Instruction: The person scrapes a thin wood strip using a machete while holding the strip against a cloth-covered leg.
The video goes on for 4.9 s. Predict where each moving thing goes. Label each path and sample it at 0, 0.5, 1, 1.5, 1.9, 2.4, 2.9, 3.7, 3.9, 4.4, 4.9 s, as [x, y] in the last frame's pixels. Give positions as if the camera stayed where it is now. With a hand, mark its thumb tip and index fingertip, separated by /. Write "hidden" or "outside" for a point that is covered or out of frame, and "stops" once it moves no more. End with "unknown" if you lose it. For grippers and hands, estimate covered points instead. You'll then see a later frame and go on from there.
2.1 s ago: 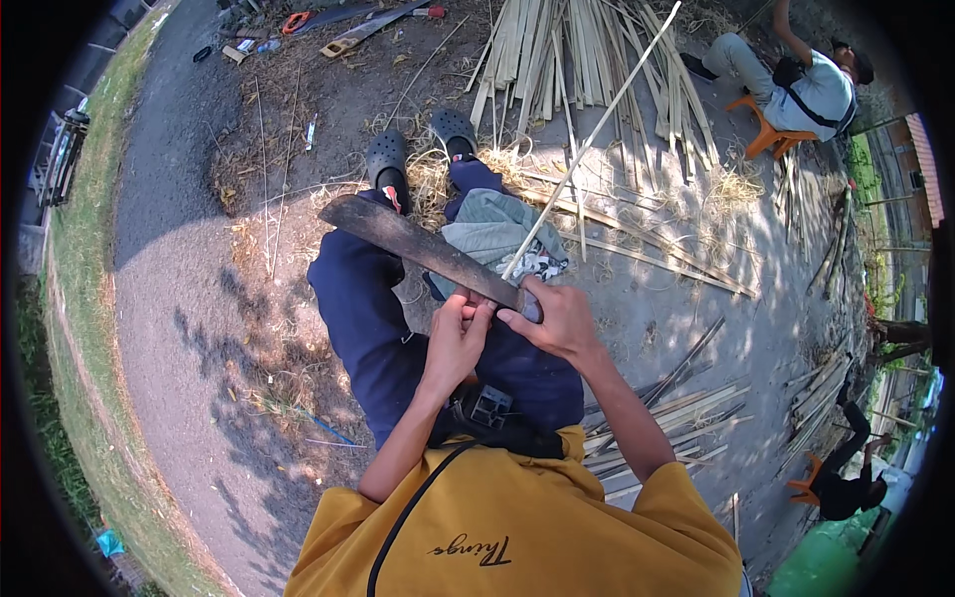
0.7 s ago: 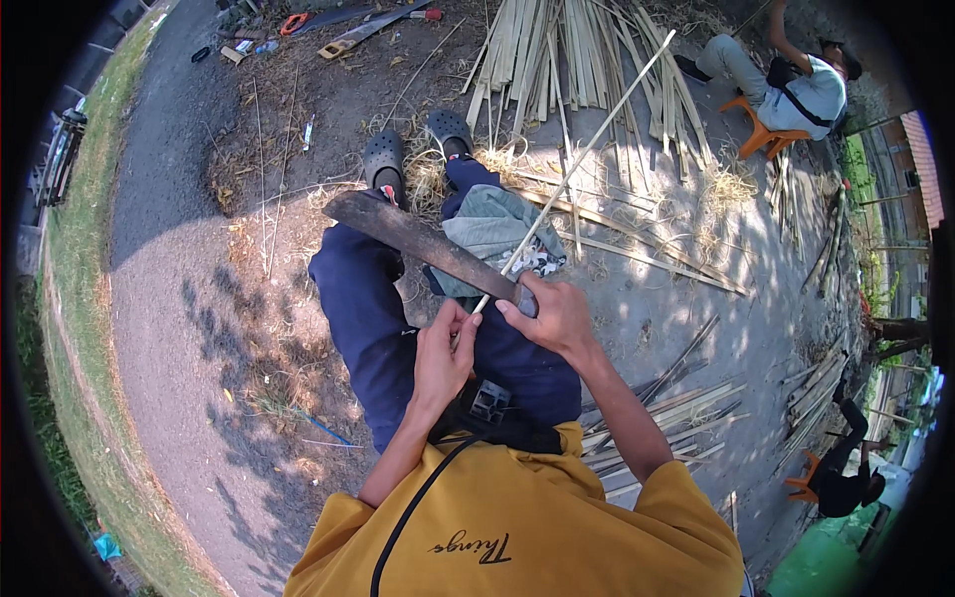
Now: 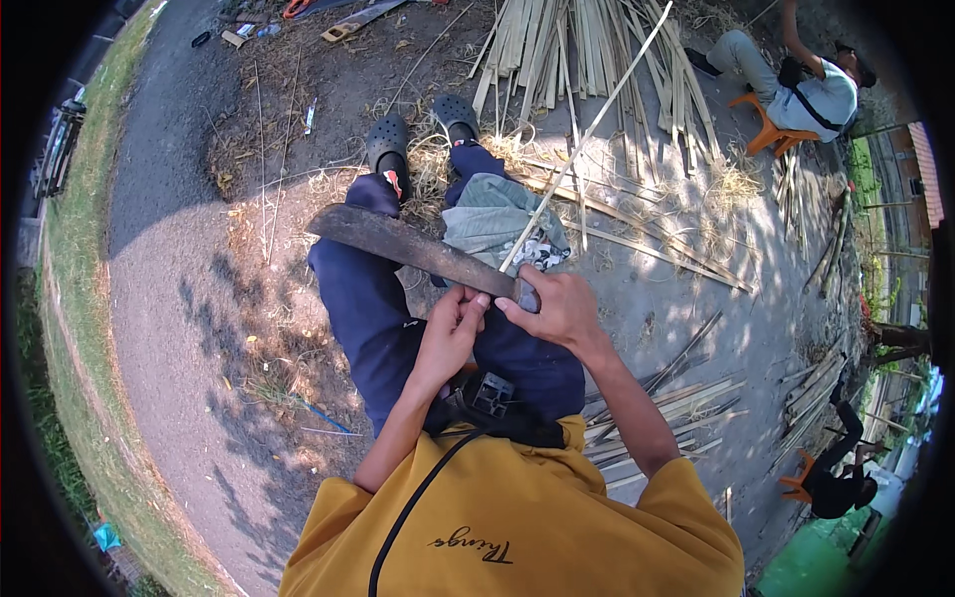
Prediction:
dark-bladed machete: [427, 254] [438, 232] [435, 234] [438, 235] [444, 225] [454, 212] [431, 234] [443, 221] [424, 256] [421, 251] [425, 241]
long thin wood strip: [577, 151] [569, 167] [567, 165] [567, 173] [563, 179] [559, 191] [553, 191] [575, 176] [570, 152] [558, 153] [551, 171]
left hand: [482, 294]/[482, 302] [477, 314]/[477, 328] [479, 308]/[472, 321] [476, 320]/[467, 333] [470, 333]/[458, 345] [462, 348]/[452, 360] [451, 359]/[441, 373] [473, 322]/[468, 330] [488, 301]/[488, 308] [480, 308]/[480, 316] [473, 331]/[473, 341]
right hand: [499, 301]/[523, 280] [505, 292]/[531, 281] [505, 292]/[527, 275] [505, 288]/[531, 277] [506, 286]/[531, 275] [510, 281]/[534, 270] [500, 293]/[528, 277] [505, 289]/[531, 273] [499, 300]/[525, 279] [491, 302]/[520, 281] [489, 300]/[518, 278]

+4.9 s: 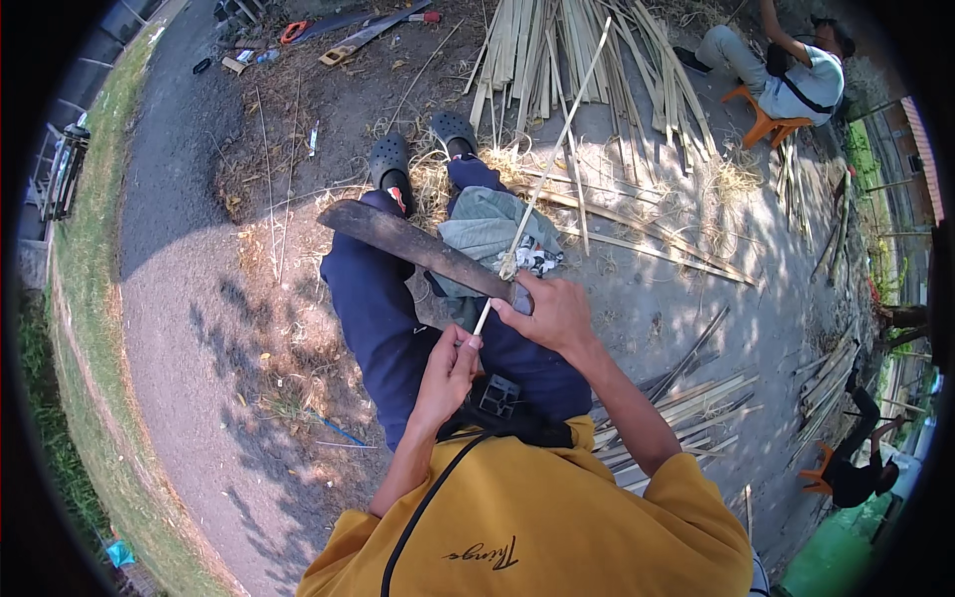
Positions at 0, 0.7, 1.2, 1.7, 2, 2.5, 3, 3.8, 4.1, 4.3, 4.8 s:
dark-bladed machete: [427, 251] [422, 246] [428, 254] [424, 255] [436, 245] [439, 238] [429, 250] [416, 265] [434, 240] [425, 252] [445, 226]
long thin wood strip: [543, 176] [531, 188] [551, 183] [541, 192] [547, 200] [549, 198] [546, 194] [543, 183] [540, 199] [540, 197] [536, 213]
left hand: [477, 336]/[477, 345] [464, 350]/[461, 361] [476, 326]/[468, 334] [470, 341]/[463, 350] [470, 350]/[461, 359] [474, 347]/[474, 358] [472, 348]/[473, 364] [475, 336]/[477, 348] [472, 353]/[475, 364] [472, 343]/[472, 356] [467, 368]/[466, 381]

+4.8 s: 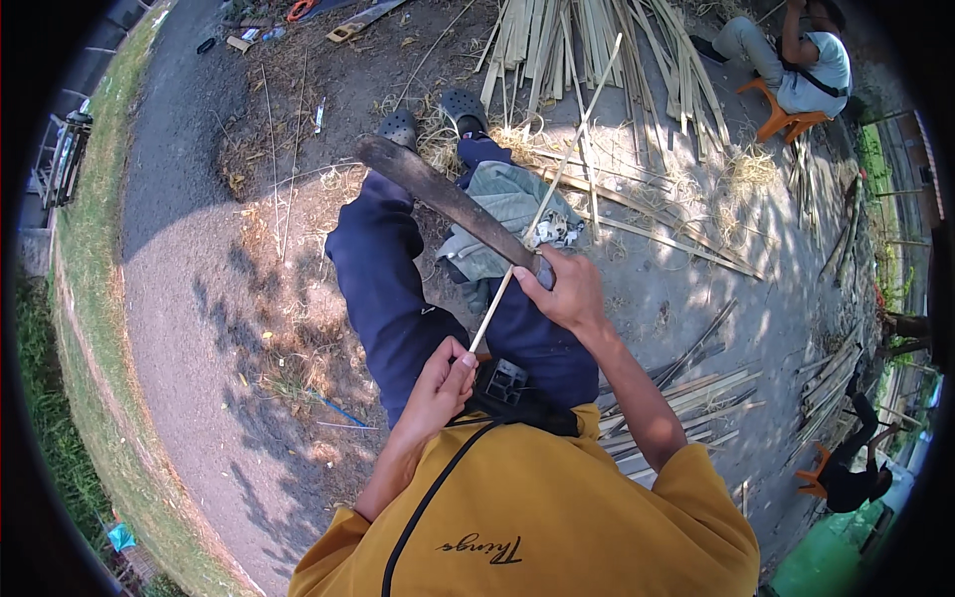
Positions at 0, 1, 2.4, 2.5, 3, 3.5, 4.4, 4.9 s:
dark-bladed machete: [454, 203] [426, 231] [446, 215] [452, 208] [438, 218] [420, 250] [433, 224] [450, 209]
left hand: [473, 350]/[472, 364] [470, 339]/[467, 351] [476, 322]/[469, 326] [474, 325]/[467, 329] [470, 330]/[463, 332] [475, 328]/[466, 332] [468, 336]/[460, 343] [467, 339]/[459, 343]
right hand: [511, 272]/[537, 263] [501, 287]/[523, 264] [511, 278]/[533, 270] [512, 275]/[534, 268] [502, 283]/[530, 268] [500, 295]/[528, 280] [506, 282]/[533, 269] [512, 279]/[533, 263]

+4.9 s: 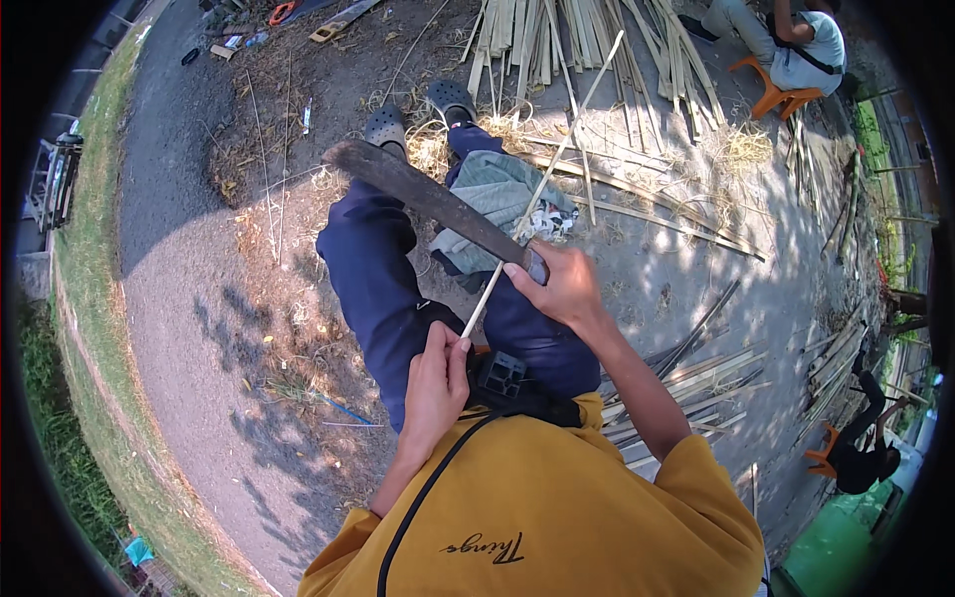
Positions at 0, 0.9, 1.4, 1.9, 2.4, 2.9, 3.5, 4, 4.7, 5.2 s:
dark-bladed machete: [437, 203] [420, 225] [427, 215] [424, 218] [415, 235] [452, 189] [425, 216] [427, 216] [423, 220] [454, 190]
left hand: [462, 334]/[454, 338] [465, 327]/[457, 335] [464, 328]/[456, 334] [465, 323]/[457, 328] [467, 313]/[459, 319] [461, 338]/[453, 343] [464, 320]/[456, 324] [463, 323]/[455, 330] [464, 319]/[454, 325] [460, 342]/[452, 349]

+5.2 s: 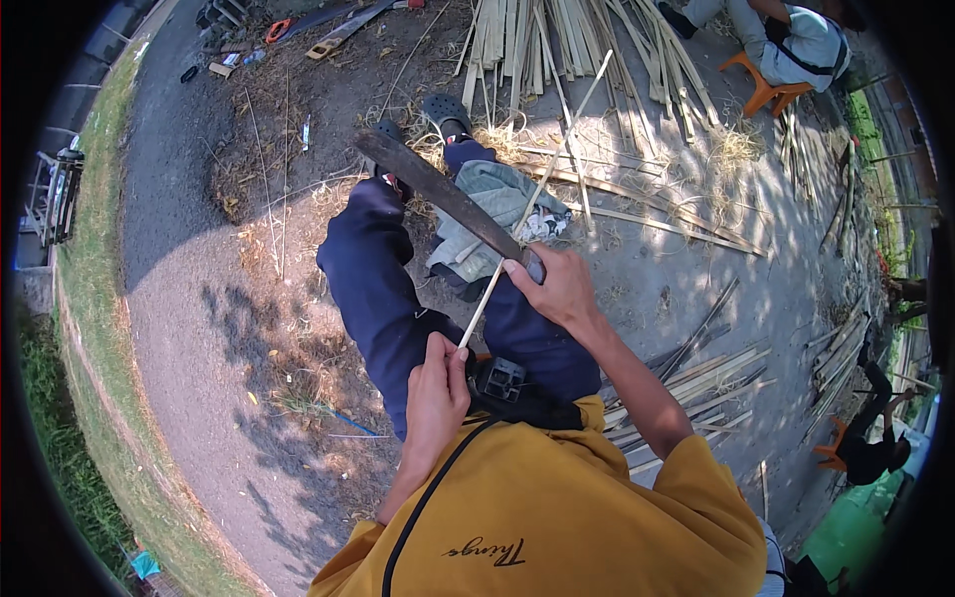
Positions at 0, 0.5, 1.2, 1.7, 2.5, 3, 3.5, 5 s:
dark-bladed machete: [451, 200] [433, 223] [440, 211] [413, 248] [434, 220] [434, 221] [429, 240] [422, 243]
long thin wood strip: [537, 194] [542, 179] [541, 188] [534, 185] [545, 190] [556, 175] [570, 163] [553, 147]
left hand: [460, 348]/[452, 354] [465, 328]/[457, 332] [466, 332]/[458, 337] [459, 334]/[453, 340] [477, 326]/[468, 330] [471, 314]/[480, 345] [489, 285]/[495, 317] [493, 282]/[495, 305]
right hand: [501, 269]/[523, 259] [501, 280]/[523, 268] [500, 271]/[523, 261] [493, 285]/[517, 268] [500, 277]/[529, 261] [500, 280]/[530, 261] [499, 295]/[530, 273] [496, 288]/[523, 274]

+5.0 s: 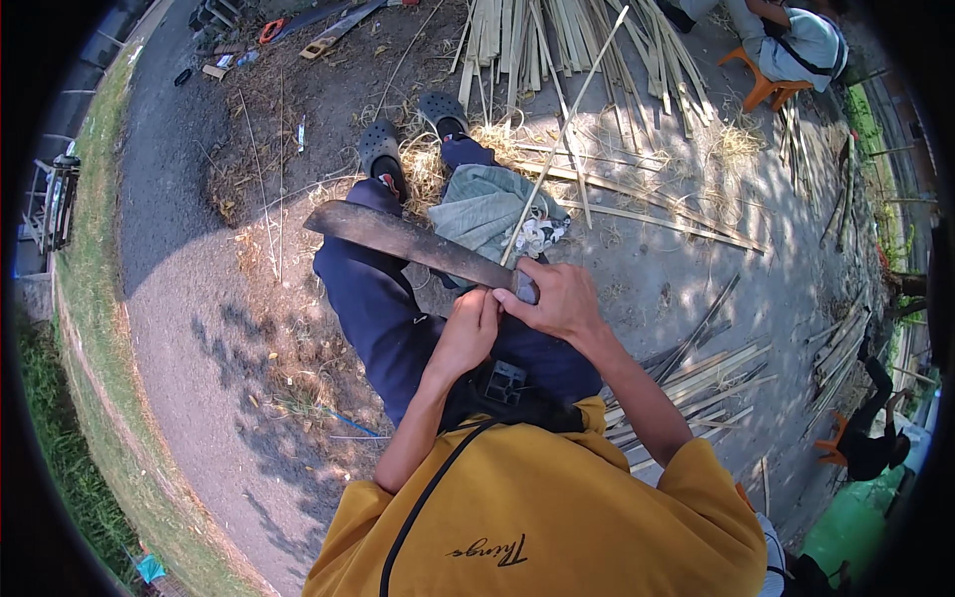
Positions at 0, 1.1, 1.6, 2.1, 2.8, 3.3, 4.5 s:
dark-bladed machete: [422, 248] [418, 253] [424, 239] [417, 255] [428, 239] [429, 230] [419, 239]
long thin wood strip: [555, 149] [553, 150] [549, 152] [542, 155] [553, 166] [550, 164] [530, 194]
left hand: [494, 286]/[497, 309] [485, 289]/[486, 304] [491, 296]/[490, 313] [487, 303]/[488, 307] [480, 320]/[480, 334] [483, 310]/[483, 335] [462, 346]/[458, 371]

